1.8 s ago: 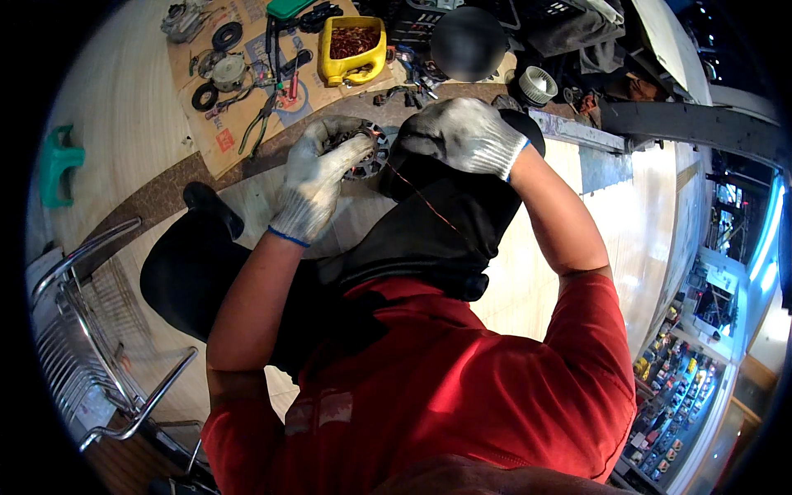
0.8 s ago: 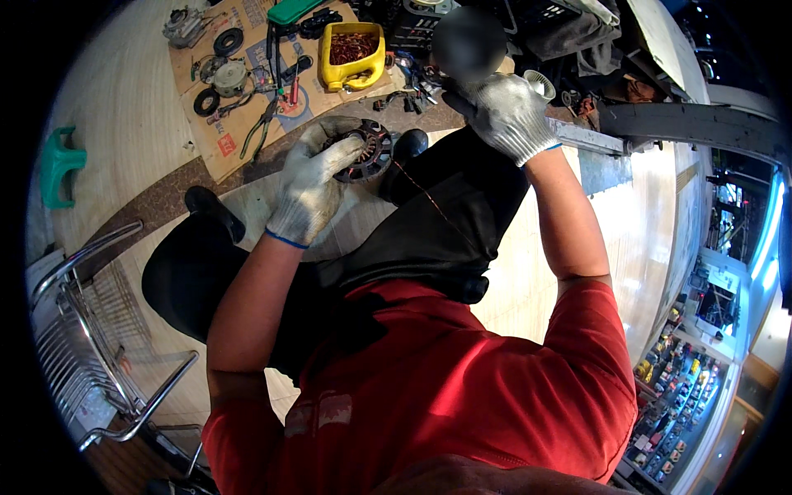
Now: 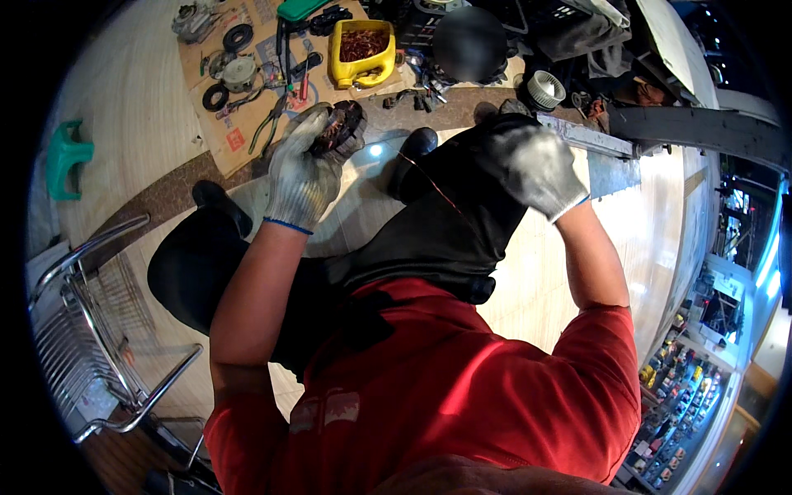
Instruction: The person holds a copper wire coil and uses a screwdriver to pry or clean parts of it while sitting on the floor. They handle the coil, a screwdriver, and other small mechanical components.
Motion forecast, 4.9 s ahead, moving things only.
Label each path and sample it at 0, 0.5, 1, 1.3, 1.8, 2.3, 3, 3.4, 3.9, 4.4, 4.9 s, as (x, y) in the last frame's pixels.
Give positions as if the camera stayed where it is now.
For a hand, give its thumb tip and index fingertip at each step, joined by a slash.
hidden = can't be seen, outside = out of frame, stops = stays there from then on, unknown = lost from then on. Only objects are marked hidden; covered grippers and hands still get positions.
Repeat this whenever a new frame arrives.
round motor armature with copper windings: (339, 129) (363, 146) (324, 128) (327, 123) (343, 132) (360, 141) (351, 147) (362, 153) (371, 150) (372, 154) (370, 147)
long strand of copper wire: hidden hidden hidden (500, 148) (501, 121) (496, 120) (489, 117) (488, 141) hidden hidden hidden
left hand: (318, 117)/(327, 106) (358, 131)/(360, 121) (304, 113)/(312, 103) (304, 114)/(317, 100) (320, 121)/(330, 106) (341, 133)/(348, 117) (330, 127)/(342, 115) (339, 136)/(357, 125) (354, 141)/(359, 128) (346, 139)/(360, 130) (359, 134)/(362, 124)
right hand: (493, 154)/(503, 150) (523, 97)/(533, 84) (492, 215)/(503, 194) (533, 170)/(545, 162) (568, 128)/(573, 123) (487, 117)/(482, 83) (566, 124)/(571, 115) (625, 167)/(633, 168) (508, 132)/(507, 94) (412, 151)/(408, 131) (422, 156)/(429, 142)

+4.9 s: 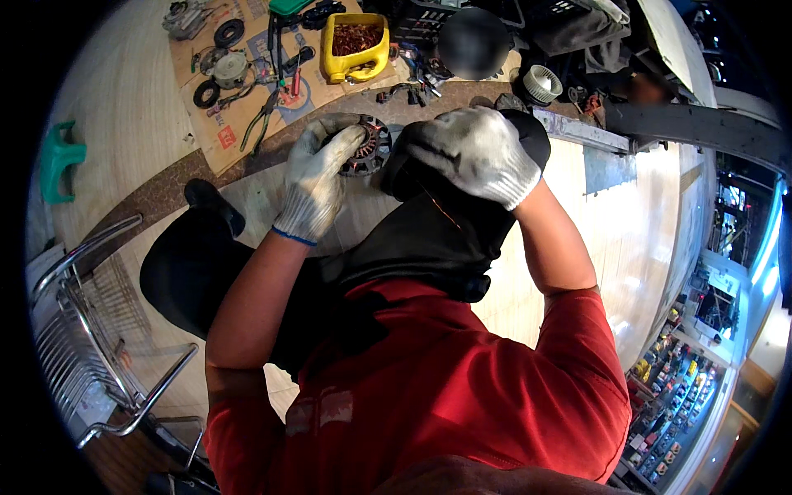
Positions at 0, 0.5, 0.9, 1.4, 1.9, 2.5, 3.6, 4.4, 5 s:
round motor armature with copper windings: (363, 145) (348, 136) (364, 149) (336, 134) (349, 136) (367, 147) (353, 157) (372, 161) (361, 147)
long strand of copper wire: hidden hidden hidden hidden (479, 131) hidden (474, 131) (417, 145) hidden
left hand: (351, 132)/(355, 122) (332, 127)/(339, 113) (348, 135)/(357, 121) (327, 115)/(328, 112) (323, 126)/(336, 111) (343, 136)/(358, 120) (329, 144)/(345, 124) (347, 152)/(359, 131) (354, 139)/(356, 125)
right hand: (416, 156)/(424, 140) (442, 172)/(440, 161) (471, 108)/(471, 96) (457, 205)/(465, 197) (525, 143)/(529, 134) (552, 134)/(561, 96) (609, 140)/(614, 137) (539, 126)/(544, 95) (427, 173)/(433, 163)

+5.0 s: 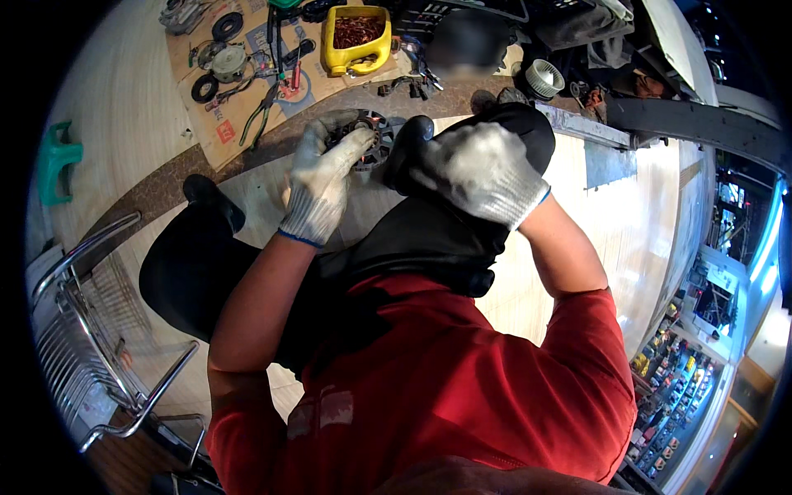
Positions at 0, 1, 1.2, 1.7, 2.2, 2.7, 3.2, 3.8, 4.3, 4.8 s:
round motor armature with copper windings: (365, 140) (350, 131) (340, 126) (356, 138) (342, 126) (363, 136) (358, 145) (365, 139) (354, 127) (346, 127)
long strand of copper wire: hidden hidden (408, 160) (479, 128) (472, 133) hidden hidden hidden hidden (414, 158)
left hand: (359, 132)/(360, 117) (336, 119)/(342, 109) (320, 116)/(326, 105) (329, 125)/(341, 108) (313, 110)/(328, 98) (343, 123)/(350, 102) (335, 131)/(353, 110) (347, 127)/(356, 105) (338, 114)/(342, 96) (318, 110)/(340, 93)
right hand: (434, 167)/(439, 157) (456, 217)/(455, 204) (471, 208)/(465, 195) (527, 138)/(533, 121) (524, 148)/(528, 129) (430, 169)/(435, 119) (435, 161)/(429, 145) (445, 172)/(439, 149) (433, 193)/(421, 163) (462, 163)/(463, 143)

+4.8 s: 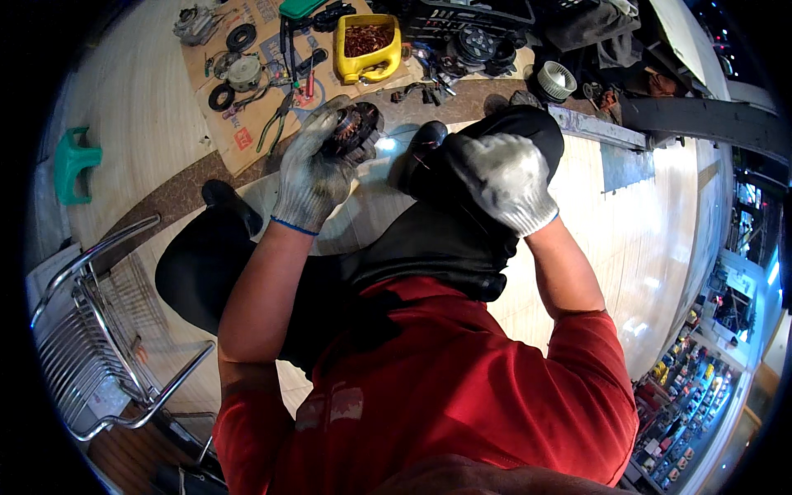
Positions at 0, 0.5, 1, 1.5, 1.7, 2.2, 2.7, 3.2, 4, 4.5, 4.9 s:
round motor armature with copper windings: (353, 132) (372, 145) (344, 130) (363, 140) (360, 139) (368, 150) (362, 151) (348, 145) (358, 133) (303, 139) (301, 129)
long strand of copper wire: (420, 161) (444, 150) (465, 141) (484, 134) (496, 128) hidden hidden hidden hidden (355, 105) hidden
left hand: (324, 117)/(346, 100) (365, 125)/(367, 111) (328, 114)/(327, 104) (343, 130)/(354, 107) (349, 131)/(356, 106) (375, 152)/(368, 114) (351, 140)/(368, 113) (337, 125)/(351, 107) (369, 135)/(364, 113) (306, 149)/(302, 112) (299, 135)/(299, 105)
right hand: (467, 165)/(467, 144) (497, 135)/(494, 111) (461, 232)/(443, 204) (543, 150)/(549, 136) (555, 147)/(559, 131) (577, 143)/(574, 123) (570, 55)/(561, 30) (398, 118)/(388, 105) (413, 124)/(394, 109) (419, 84)/(393, 76) (405, 84)/(399, 79)

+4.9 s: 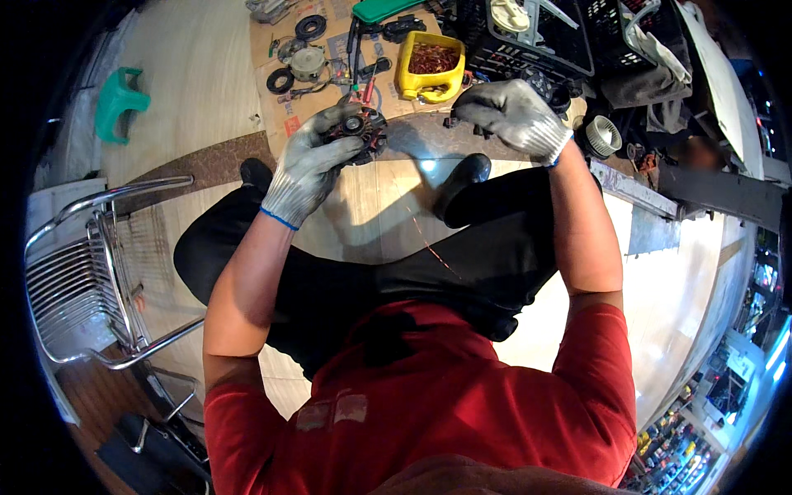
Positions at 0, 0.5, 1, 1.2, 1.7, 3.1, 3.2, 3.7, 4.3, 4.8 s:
round motor armature with copper windings: (358, 134) (352, 132) (357, 143) (358, 138) (356, 139) (355, 120) (355, 120) (344, 112) (322, 98) (320, 104)
yellow-handled pliers: hidden hidden hidden hidden (416, 69) (370, 103) (370, 103) (373, 72) (384, 99) (375, 99)
left hand: (356, 140)/(361, 110) (351, 140)/(353, 111) (364, 151)/(363, 127) (363, 148)/(360, 126) (363, 147)/(355, 116) (369, 129)/(349, 96) (368, 130)/(347, 94) (351, 118)/(330, 88) (332, 109)/(314, 81) (332, 115)/(310, 88)
right hand: (465, 114)/(460, 108) (453, 52)/(473, 54) (428, 84)/(444, 84) (420, 95)/(427, 91) (429, 78)/(415, 73) (390, 101)/(368, 92) (383, 109)/(369, 105) (399, 104)/(385, 93) (409, 114)/(405, 97) (397, 115)/(401, 95)

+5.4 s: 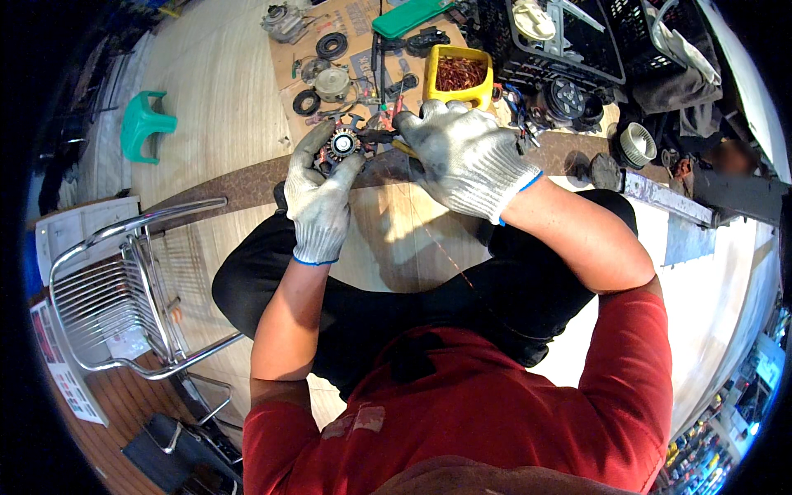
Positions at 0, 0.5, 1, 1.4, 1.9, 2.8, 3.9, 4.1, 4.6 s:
round motor armature with copper windings: (344, 146) (352, 147) (356, 161) (355, 161) (349, 165) (384, 147) (406, 160) (406, 160) hidden
yellow-handled pliers: (396, 141) (392, 143) (394, 158) (395, 161) (465, 121) (458, 114) hidden hidden hidden
left hand: (359, 157)/(332, 127) (364, 156)/(344, 129) (363, 163)/(350, 146) (366, 164)/(353, 149) (363, 161)/(355, 155) (391, 154)/(382, 143) (278, 91)/(275, 78) (283, 94)/(277, 83) (316, 99)/(309, 87)
right hand: (425, 151)/(426, 133) (415, 147)/(419, 137) (408, 166)/(415, 164) (409, 166)/(417, 166) (484, 132)/(488, 130) (458, 105)/(471, 102) (571, 204)/(568, 208) (568, 196)/(560, 204) (546, 163)/(539, 167)

